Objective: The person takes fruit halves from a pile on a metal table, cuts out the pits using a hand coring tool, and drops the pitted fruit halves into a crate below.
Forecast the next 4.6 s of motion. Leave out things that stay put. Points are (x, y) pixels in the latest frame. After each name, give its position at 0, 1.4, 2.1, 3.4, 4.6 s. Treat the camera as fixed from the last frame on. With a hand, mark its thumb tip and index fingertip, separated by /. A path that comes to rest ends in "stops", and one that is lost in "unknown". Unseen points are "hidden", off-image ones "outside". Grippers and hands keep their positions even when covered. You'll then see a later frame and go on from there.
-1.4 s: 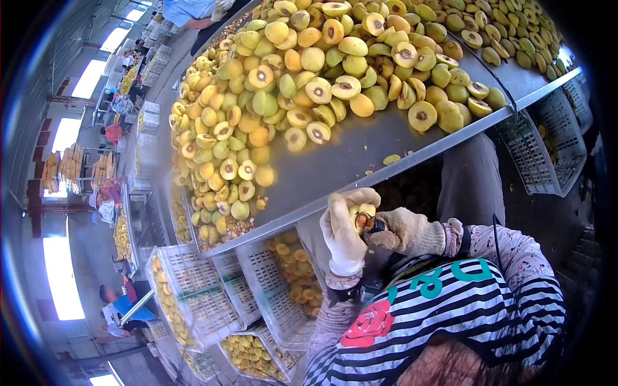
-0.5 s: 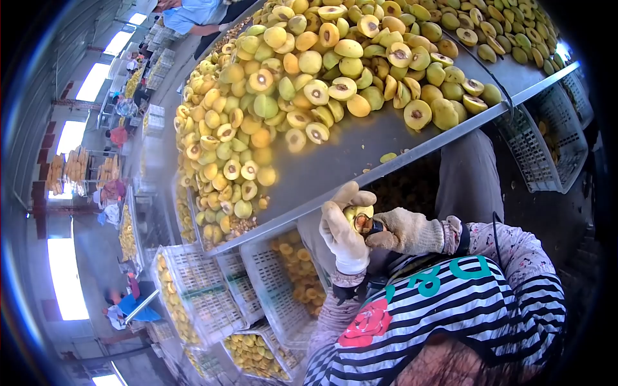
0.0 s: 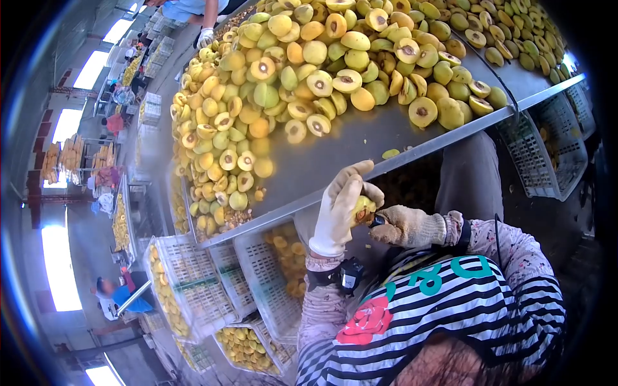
hand coring tool: (378, 220) (392, 226) (393, 209) (365, 213) (401, 195)
yellow fruit half: (362, 209) (331, 212) hidden hidden hidden
yellow fruit half: (264, 167) (264, 167) (306, 171) (352, 200) hidden
left hand: (345, 177)/(366, 167) (327, 196)/(325, 180) (306, 168)/(300, 158) (335, 184)/(343, 172) (286, 131)/(281, 118)
right hand: (371, 234)/(377, 241) (387, 239)/(402, 244) (392, 223)/(402, 231) (360, 223)/(369, 244) (400, 206)/(412, 226)

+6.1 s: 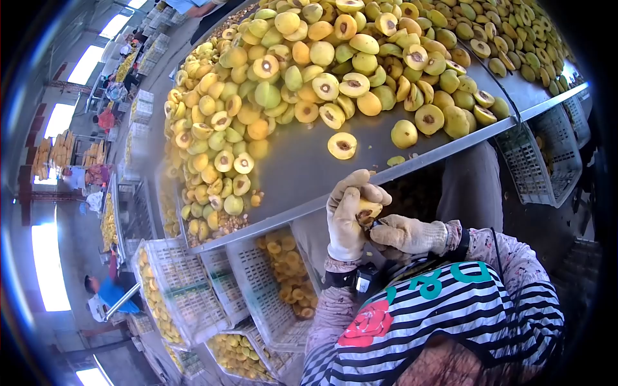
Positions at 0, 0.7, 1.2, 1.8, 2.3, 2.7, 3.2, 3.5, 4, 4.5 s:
hand coring tool: (376, 225) (395, 233) (418, 213) (379, 210) (372, 213) (373, 222) (382, 236) (392, 217) (426, 189) (383, 212)
yellow fruit half: (368, 209) (331, 229) hidden hidden hidden hidden hidden hidden hidden hidden
yellow fruit half: (342, 146) (342, 146) (359, 135) (366, 201) (356, 203) (365, 213) (332, 224) hidden hidden hidden
yellow fruit half: (332, 116) (332, 116) (332, 116) (332, 116) (332, 116) (332, 116) (332, 116) (332, 116) (374, 148) (370, 201)
left hand: (349, 188)/(364, 174) (317, 209)/(326, 199) (357, 138)/(348, 128) (338, 185)/(355, 177) (337, 184)/(342, 168) (358, 192)/(371, 178) (310, 201)/(317, 187) (306, 191)/(302, 173) (384, 149)/(375, 131) (340, 183)/(368, 178)
right hand: (371, 233)/(381, 251) (389, 243)/(405, 251) (418, 224)/(418, 239) (370, 218)/(377, 236) (361, 223)/(373, 236) (368, 233)/(383, 250) (389, 226)/(412, 254) (393, 222)/(405, 247) (425, 202)/(427, 218) (374, 226)/(373, 221)

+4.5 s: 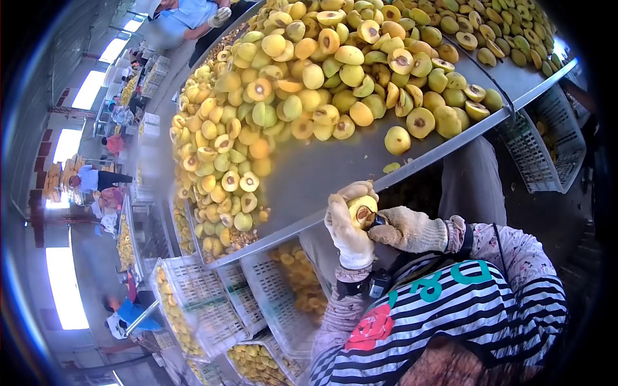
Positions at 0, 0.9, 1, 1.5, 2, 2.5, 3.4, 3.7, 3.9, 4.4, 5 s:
hand coring tool: (378, 220) (375, 229) (378, 231) (376, 227) (377, 236) (379, 234) (377, 232) (382, 224) (403, 213) (396, 209) (378, 240)
yellow fruit half: (363, 211) (357, 223) (365, 222) (364, 216) (368, 222) (373, 219) (318, 253) hidden hidden hidden hidden
yellow fruit half: hidden (298, 158) (298, 158) (298, 158) (298, 158) (298, 158) (298, 158) (298, 158) (308, 154) (365, 217) (359, 225)
left hand: (331, 197)/(359, 189) (337, 213)/(345, 189) (345, 203)/(352, 182) (352, 195)/(360, 179) (344, 202)/(343, 181) (350, 196)/(362, 177) (301, 241)/(306, 225) (276, 190)/(269, 180) (312, 155)/(300, 142) (358, 213)/(355, 185) (343, 210)/(352, 203)
right hand: (368, 235)/(370, 229) (365, 247)/(365, 236) (368, 248)/(370, 236) (368, 243)/(368, 236) (381, 233)/(397, 258) (382, 228)/(398, 255) (377, 233)/(397, 255) (382, 230)/(396, 248) (402, 222)/(411, 239) (383, 227)/(388, 212) (381, 255)/(375, 242)

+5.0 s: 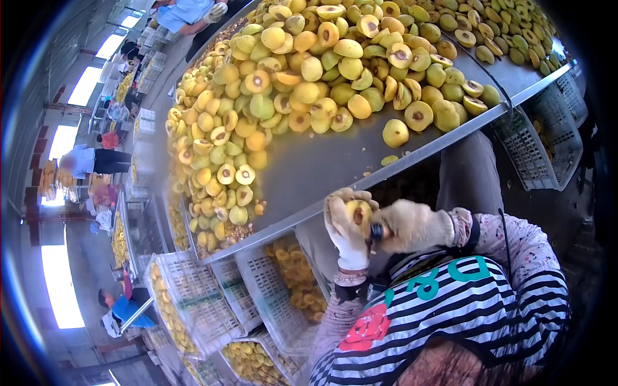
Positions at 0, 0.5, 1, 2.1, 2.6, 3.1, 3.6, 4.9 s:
hand coring tool: (377, 232) (373, 218) (377, 220) (381, 230) (378, 227) (401, 215) (380, 222) (365, 237)
yellow fruit half: (358, 215) (357, 210) (367, 212) (372, 222) (321, 225) hidden hidden hidden
yellow fruit half: (245, 175) (245, 175) (245, 175) (245, 175) (245, 175) (245, 173) (308, 189) (360, 227)
left hand: (341, 200)/(351, 194) (327, 199)/(351, 186) (336, 204)/(347, 180) (370, 198)/(388, 190) (300, 206)/(309, 194) (249, 177)/(239, 163) (314, 189)/(303, 175) (361, 208)/(381, 201)
right hand: (380, 246)/(374, 234) (366, 225)/(371, 234) (368, 235)/(366, 230) (379, 238)/(394, 253) (380, 236)/(400, 250) (405, 230)/(417, 239) (379, 236)/(390, 247) (372, 244)/(387, 263)

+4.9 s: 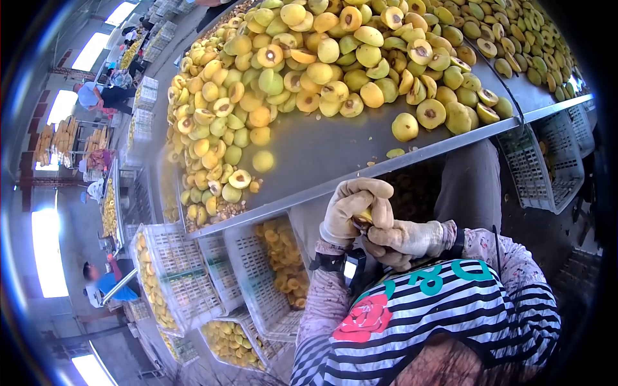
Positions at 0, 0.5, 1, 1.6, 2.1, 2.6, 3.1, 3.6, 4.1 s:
hand coring tool: (366, 228) (387, 221) (393, 208) (373, 210) (368, 220) (387, 229) (402, 203) (394, 205) (373, 206)
yellow fruit half: (263, 161) (263, 161) (301, 155) (362, 195) (373, 203) (348, 205) hidden hidden hidden
yellow fruit half: (260, 136) (260, 136) (260, 136) (260, 136) (260, 136) (260, 136) (260, 136) (279, 144) (364, 192)
left hand: (366, 196)/(388, 193) (300, 213)/(300, 210) (297, 157)/(298, 143) (335, 174)/(357, 175) (354, 196)/(370, 196) (322, 178)/(344, 186) (217, 158)/(217, 153) (281, 143)/(270, 132) (329, 171)/(358, 167)
right hand: (372, 235)/(384, 257) (389, 228)/(407, 243) (393, 222)/(403, 237) (364, 223)/(378, 240) (373, 224)/(388, 249) (396, 226)/(414, 251) (401, 218)/(412, 233) (392, 217)/(403, 230) (366, 214)/(374, 230)

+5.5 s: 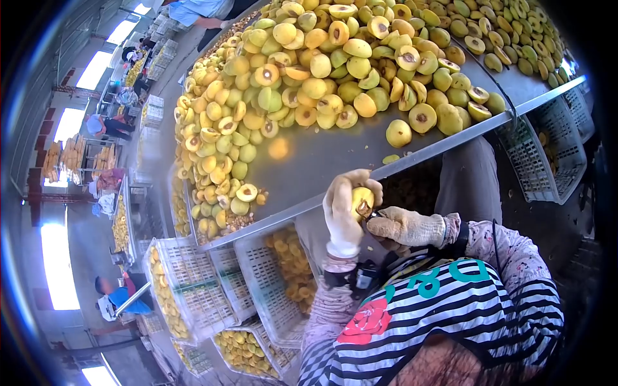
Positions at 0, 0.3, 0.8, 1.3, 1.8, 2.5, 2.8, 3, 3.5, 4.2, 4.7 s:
hand coring tool: (373, 215) (373, 212) (373, 228) (431, 167) (493, 153) (490, 140) (498, 138) (496, 138) (494, 134) (491, 137) (439, 184)
yellow fruit half: (361, 202) (363, 200) (370, 211) (318, 229) hidden hidden hidden hidden hidden hidden hidden
left hand: (342, 178)/(366, 179) (344, 189)/(353, 174) (365, 192)/(385, 187) (321, 216)/(317, 209) (401, 176)/(401, 162) (423, 226)/(420, 224) (393, 195)/(389, 193) (390, 170)/(386, 167) (370, 207)/(367, 206) (395, 189)/(397, 175) (311, 237)/(318, 228)
right hand: (367, 225)/(384, 240) (377, 214)/(392, 238) (381, 222)/(396, 251) (423, 178)/(423, 188) (486, 155)/(481, 168) (485, 144)/(479, 159) (494, 143)/(486, 158) (492, 142)/(484, 159) (490, 139)/(483, 156) (488, 141)/(481, 159) (425, 200)/(433, 205)

